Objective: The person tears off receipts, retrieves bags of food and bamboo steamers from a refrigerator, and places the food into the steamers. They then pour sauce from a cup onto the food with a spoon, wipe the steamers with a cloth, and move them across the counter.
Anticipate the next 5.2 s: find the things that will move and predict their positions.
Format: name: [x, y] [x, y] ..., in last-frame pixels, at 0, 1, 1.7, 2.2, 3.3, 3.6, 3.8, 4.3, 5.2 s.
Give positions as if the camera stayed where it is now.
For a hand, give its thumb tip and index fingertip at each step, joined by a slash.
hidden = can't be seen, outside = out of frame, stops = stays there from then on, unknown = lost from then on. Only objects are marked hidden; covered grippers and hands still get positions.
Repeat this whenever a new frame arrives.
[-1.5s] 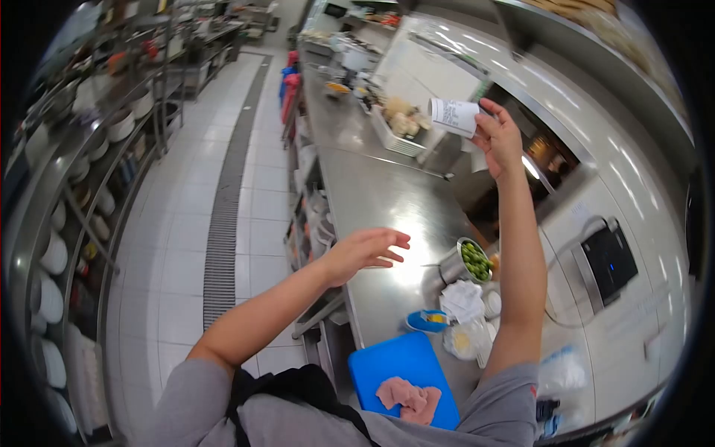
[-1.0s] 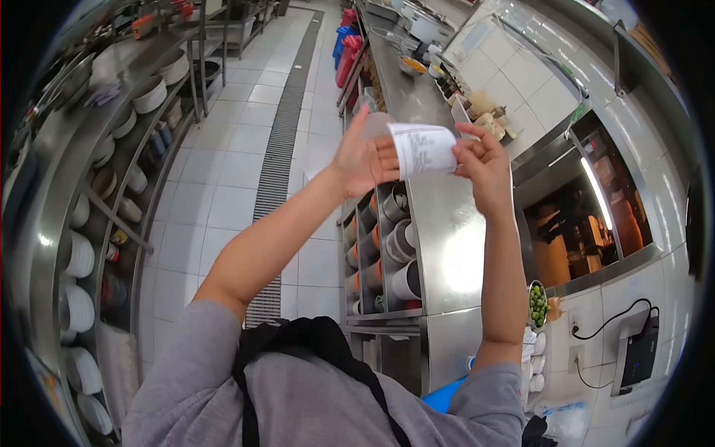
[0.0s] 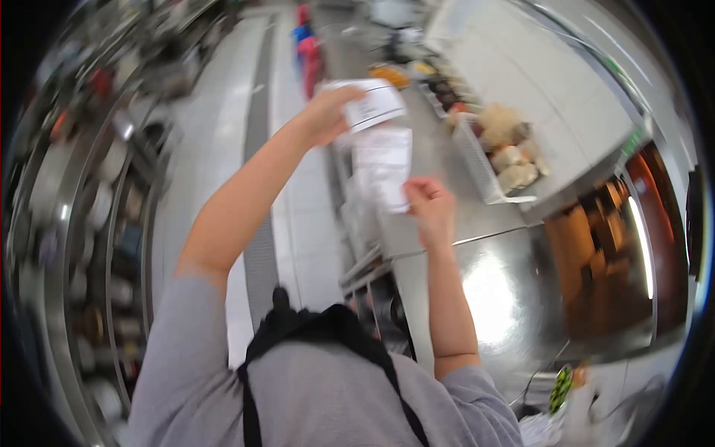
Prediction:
white printed receipt: [383, 168] [587, 158] [619, 99] [617, 89] hidden hidden hidden hidden hidden
white printed receipt: [373, 104] [471, 181] [453, 156] [440, 139] [206, 69] [195, 66] [200, 51] [193, 30] outside
white printed receipt: hidden hidden hidden hidden [190, 120] [182, 81] [189, 61] [171, 44] [155, 29]
left hand: [362, 90]/[377, 92] [469, 181]/[473, 173] unknown
right hand: [405, 187]/[403, 183] [576, 178]/[576, 177] [619, 112]/[618, 114] [525, 120]/[508, 132] [217, 69]/[215, 72] [205, 62]/[204, 66] [209, 49]/[208, 52] [201, 29]/[200, 31] outside

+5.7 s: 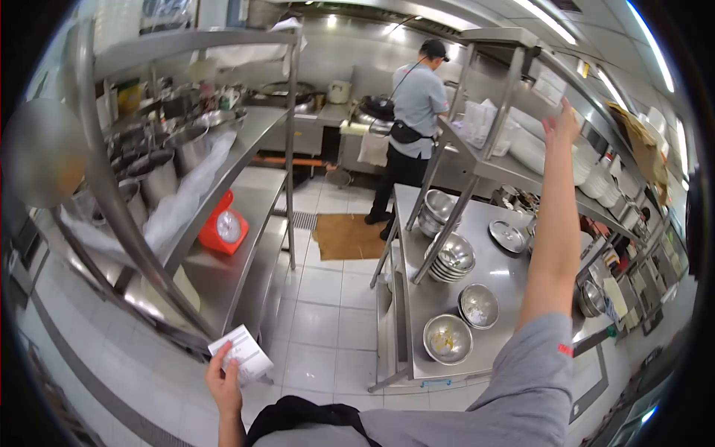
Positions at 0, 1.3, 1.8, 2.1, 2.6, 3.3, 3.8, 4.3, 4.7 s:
white printed receipt: [242, 355] [44, 318] [23, 294] hidden [18, 241] [18, 220] [26, 193] [32, 137] [31, 137]
left hand: [232, 362]/[228, 345] [29, 319]/[38, 309] unknown
right hand: [560, 103]/[560, 107] [44, 318]/[45, 319] [25, 292]/[26, 295] unknown

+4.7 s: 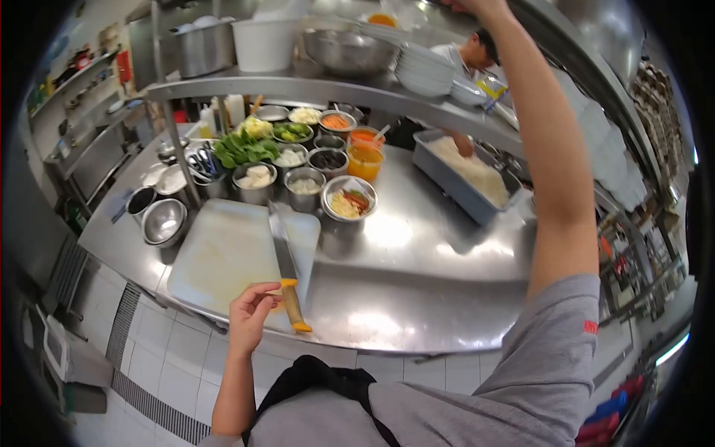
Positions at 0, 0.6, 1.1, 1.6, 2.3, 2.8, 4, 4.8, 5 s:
left hand: [270, 297]/[277, 286] [260, 311]/[266, 304] [213, 408]/[211, 400] [246, 395]/[247, 386] [184, 438]/[187, 429] [199, 420]/[203, 411] [177, 303]/[179, 296] [180, 304]/[183, 299] [164, 323]/[166, 316]
right hand: outside [376, 281]/[373, 281] [277, 317]/[274, 313] [358, 331]/[355, 328] [259, 415]/[258, 407] [335, 416]/[338, 408] unknown

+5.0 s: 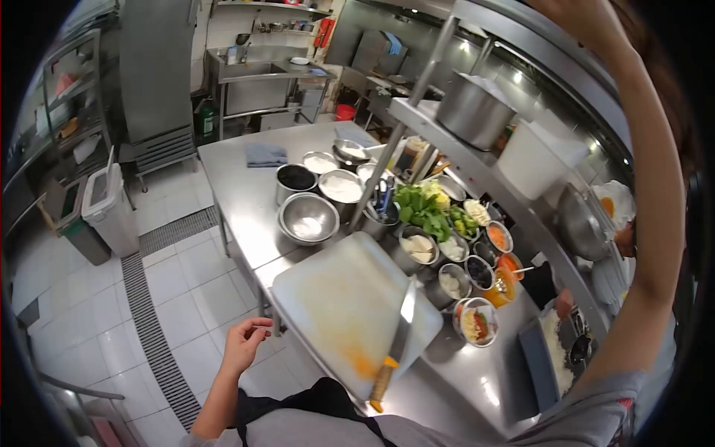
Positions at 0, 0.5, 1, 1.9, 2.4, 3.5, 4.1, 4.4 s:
steel refrigerator door: [156, 61] [156, 61] [156, 61] [156, 61] [171, 34] [109, 91] [103, 78] [107, 68]
left hand: [261, 329]/[268, 324] [122, 260]/[126, 255] [127, 311]/[129, 315] [110, 160]/[110, 164] [158, 101]/[157, 102] [137, 92]/[128, 94] [133, 108]/[127, 108] [160, 85]/[160, 82]
right hand: outside outside [240, 19]/[251, 22] [186, 42]/[196, 45] [185, 45]/[191, 48] [178, 70]/[177, 67] [170, 68]/[171, 59] [172, 66]/[171, 59]

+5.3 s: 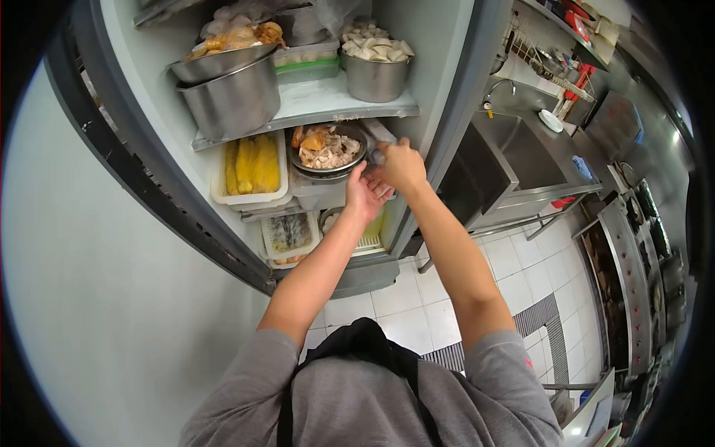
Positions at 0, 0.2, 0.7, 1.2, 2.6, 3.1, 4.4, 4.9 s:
long plastic bag of white food rolls: [380, 134] [391, 144] [408, 175] [440, 257] [525, 319] [588, 418] [594, 411] [594, 413]
long plastic bag of white food rolls: [378, 156] [381, 166] [384, 178] [387, 198] hidden hidden [595, 426] [591, 427]
left hand: [360, 159]/[379, 169] [370, 155]/[384, 169] [383, 168]/[391, 178] [380, 246]/[390, 246] [394, 147]/[388, 145] [436, 178]/[439, 179] [602, 413]/[602, 425] [607, 404]/[607, 408]
right hand: [383, 173]/[381, 149] [395, 181]/[397, 160] [420, 209]/[430, 186] [425, 297]/[419, 284] [504, 334]/[507, 324] [583, 414]/[582, 414] [583, 423]/[589, 421] [591, 436]/[593, 435]

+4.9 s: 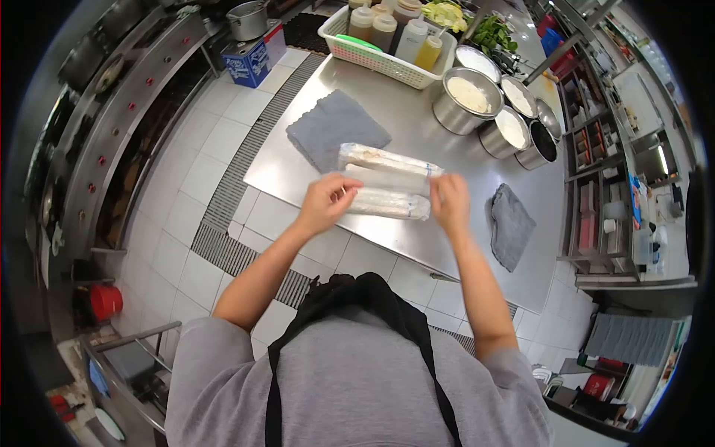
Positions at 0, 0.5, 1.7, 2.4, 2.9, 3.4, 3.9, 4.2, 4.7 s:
left hand: [354, 193]/[361, 185] [300, 267]/[301, 258] outside unknown
right hand: [432, 189]/[429, 183] [384, 93]/[393, 98] unknown

